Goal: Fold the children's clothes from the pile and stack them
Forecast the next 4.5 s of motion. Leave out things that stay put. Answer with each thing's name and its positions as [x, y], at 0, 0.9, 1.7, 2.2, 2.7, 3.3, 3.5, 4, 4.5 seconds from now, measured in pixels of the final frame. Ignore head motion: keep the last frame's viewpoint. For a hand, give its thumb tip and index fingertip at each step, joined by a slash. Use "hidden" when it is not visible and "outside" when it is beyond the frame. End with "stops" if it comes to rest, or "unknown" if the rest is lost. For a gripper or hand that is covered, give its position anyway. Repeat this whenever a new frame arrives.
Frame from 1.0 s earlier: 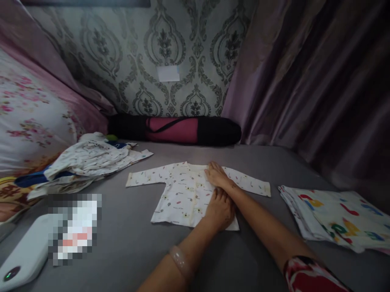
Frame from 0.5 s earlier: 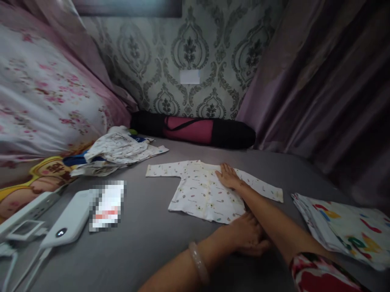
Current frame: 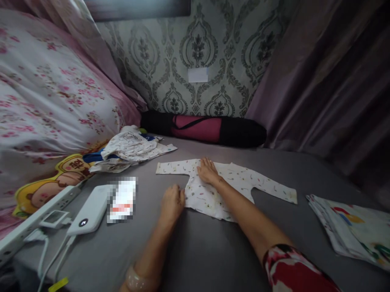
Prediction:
left hand: [183, 191]/[182, 192] [183, 196]/[180, 199] [214, 204]/[211, 190] [217, 201]/[216, 187] [219, 214]/[214, 196] [212, 221]/[212, 219] [216, 223]/[214, 217] [215, 205]/[213, 196] [205, 195]/[199, 181]
right hand: [199, 168]/[203, 160] [192, 177]/[195, 168] [231, 196]/[231, 184] [231, 212]/[227, 195] [231, 216]/[227, 199] [219, 216]/[216, 212] [223, 202]/[221, 208] [222, 205]/[218, 198] [228, 200]/[230, 187]

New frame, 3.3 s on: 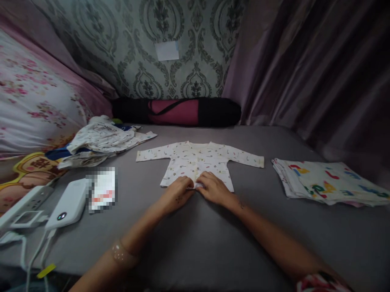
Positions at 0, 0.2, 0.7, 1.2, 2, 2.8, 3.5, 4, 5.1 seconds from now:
left hand: [191, 191]/[191, 190] [195, 192]/[194, 188] [193, 178]/[192, 171] [186, 172]/[180, 161] [222, 153]/[225, 149] [229, 161]/[227, 148] [200, 138]/[202, 145] [200, 147]/[200, 140] [192, 151]/[196, 144]
right hand: [198, 186]/[196, 184] [201, 175]/[200, 180] [199, 177]/[197, 173] [206, 173]/[209, 162] [258, 160]/[258, 160] [238, 131]/[236, 129] [220, 133]/[218, 135] [241, 136]/[236, 137] [213, 151]/[218, 146]

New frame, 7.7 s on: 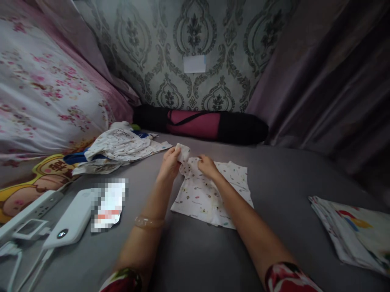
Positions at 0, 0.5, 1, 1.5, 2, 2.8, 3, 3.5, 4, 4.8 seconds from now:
left hand: [183, 145]/[182, 147] [189, 153]/[192, 151] [194, 170]/[196, 160] [193, 171]/[196, 160] [194, 171]/[198, 163] [203, 173]/[199, 164] [206, 170]/[202, 163] [213, 171]/[207, 161] [216, 170]/[214, 161] [183, 189]/[177, 184]
right hand: [198, 161]/[195, 158] [218, 162]/[214, 164] [225, 168]/[222, 166] [227, 172]/[228, 167] [230, 172]/[229, 169] [210, 174]/[212, 165] [218, 169]/[220, 163] [228, 169]/[234, 164] [224, 169]/[224, 162] [255, 208]/[253, 204]

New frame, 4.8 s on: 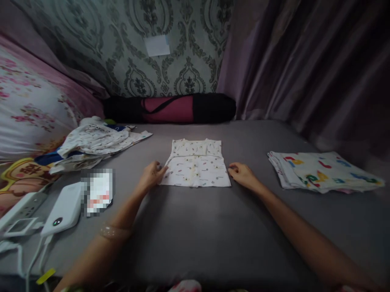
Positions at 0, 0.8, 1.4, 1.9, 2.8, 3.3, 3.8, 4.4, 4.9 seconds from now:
white patterned baby shirt: [196, 163] [196, 163] [196, 163] [196, 151] [199, 150] [198, 149] stops
left hand: [167, 168]/[161, 165] [167, 176]/[165, 169] [163, 182]/[170, 176] [171, 149]/[173, 149] [175, 142]/[176, 140] [175, 141]/[173, 142] [194, 148]/[193, 142] stops
right hand: [228, 169]/[227, 167] [226, 179]/[224, 175] [230, 183]/[222, 181] [225, 153]/[222, 153] [221, 143]/[222, 143] [222, 142]/[223, 144] [196, 151]/[194, 142] [198, 149]/[197, 142] [200, 148]/[200, 141]

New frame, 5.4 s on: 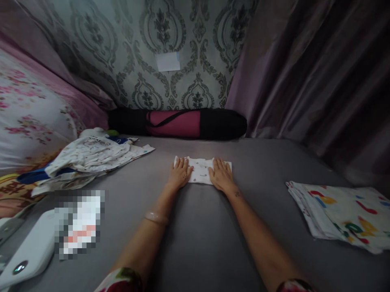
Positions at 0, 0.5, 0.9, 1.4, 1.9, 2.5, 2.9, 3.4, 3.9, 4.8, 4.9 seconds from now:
left hand: [192, 167]/[188, 160] [185, 166]/[180, 159] [174, 158]/[175, 154] [168, 160]/[170, 158] [167, 161]/[169, 158] [167, 160]/[170, 158] [188, 162]/[191, 157] [195, 166]/[192, 159] [187, 163]/[186, 158] [180, 162]/[181, 160] [180, 159]/[180, 158]
right hand: [210, 169]/[213, 160] [219, 168]/[224, 161] [214, 167]/[218, 159] [195, 169]/[198, 161] [186, 166]/[190, 158] [172, 166]/[175, 158] [194, 168]/[196, 159] [206, 167]/[209, 160] [212, 166]/[217, 160] [224, 163]/[223, 162] [226, 162]/[225, 162]

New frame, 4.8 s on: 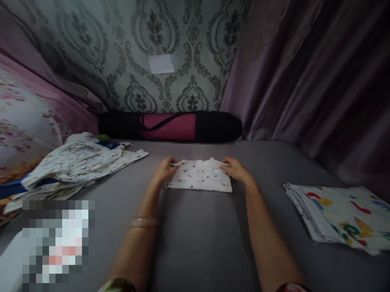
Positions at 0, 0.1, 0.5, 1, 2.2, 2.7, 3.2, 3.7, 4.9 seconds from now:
white patterned baby shirt: [199, 175] [198, 174] [206, 162] [204, 188] stops
left hand: [176, 166]/[177, 164] [176, 164]/[176, 162] [178, 161]/[181, 159] [187, 169]/[190, 165] [205, 185]/[203, 174] [193, 180]/[190, 172] [184, 178]/[182, 170] [169, 169]/[174, 169] [175, 169]/[179, 168]
right hand: [222, 166]/[220, 165] [223, 165]/[222, 164] [235, 165]/[234, 164] [218, 172]/[215, 174] [209, 185]/[207, 174] [216, 183]/[219, 173] [222, 181]/[226, 172] [196, 182]/[196, 173] [175, 179]/[177, 167]

